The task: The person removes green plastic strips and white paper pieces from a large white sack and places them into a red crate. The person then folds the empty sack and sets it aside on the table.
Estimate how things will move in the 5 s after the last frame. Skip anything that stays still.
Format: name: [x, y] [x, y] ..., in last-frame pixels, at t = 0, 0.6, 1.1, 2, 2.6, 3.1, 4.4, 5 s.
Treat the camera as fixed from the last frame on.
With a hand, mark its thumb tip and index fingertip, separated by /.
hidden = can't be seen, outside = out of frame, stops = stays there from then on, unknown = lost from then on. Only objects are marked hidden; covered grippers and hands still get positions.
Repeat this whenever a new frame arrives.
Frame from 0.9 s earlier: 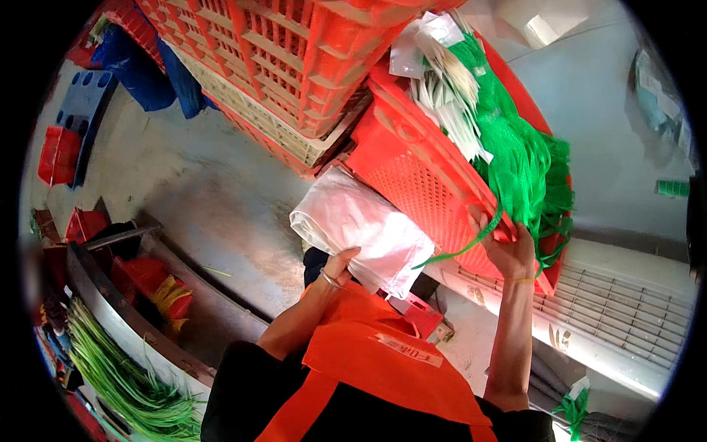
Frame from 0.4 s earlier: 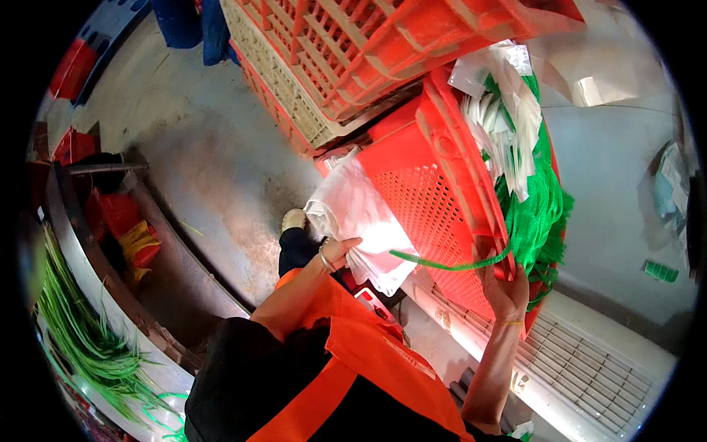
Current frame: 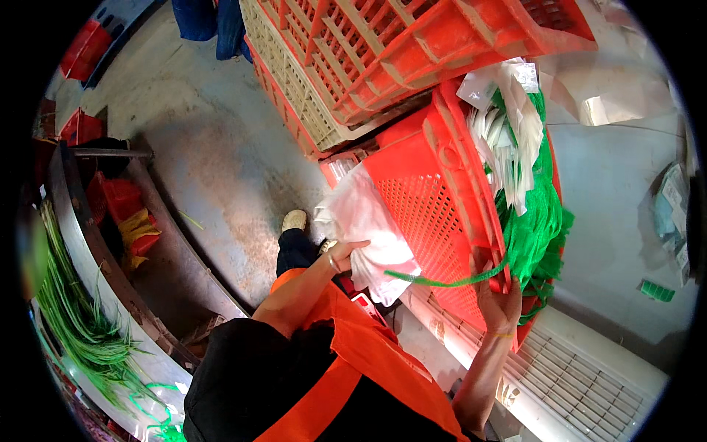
folded white sack: [365, 232] [375, 230] [364, 224] [370, 227] hidden hidden [462, 80] [486, 90]
red crate of green mesh strips with white labels: [466, 204] [500, 199] [459, 183] [464, 177] [473, 210] [469, 203] [477, 277] [459, 303]
left hand: [370, 240]/[378, 235] [385, 232]/[394, 233] [360, 237]/[363, 228] [367, 228]/[370, 215] [376, 221]/[382, 211] [363, 210]/[368, 201] [463, 98]/[461, 90] [486, 89]/[486, 91]
right hand: [512, 271]/[492, 252] [484, 301]/[460, 294] [548, 167]/[554, 166] [543, 160]/[549, 167] [565, 178]/[570, 195] [555, 177]/[561, 189] [528, 310]/[528, 326] [505, 355]/[501, 374]

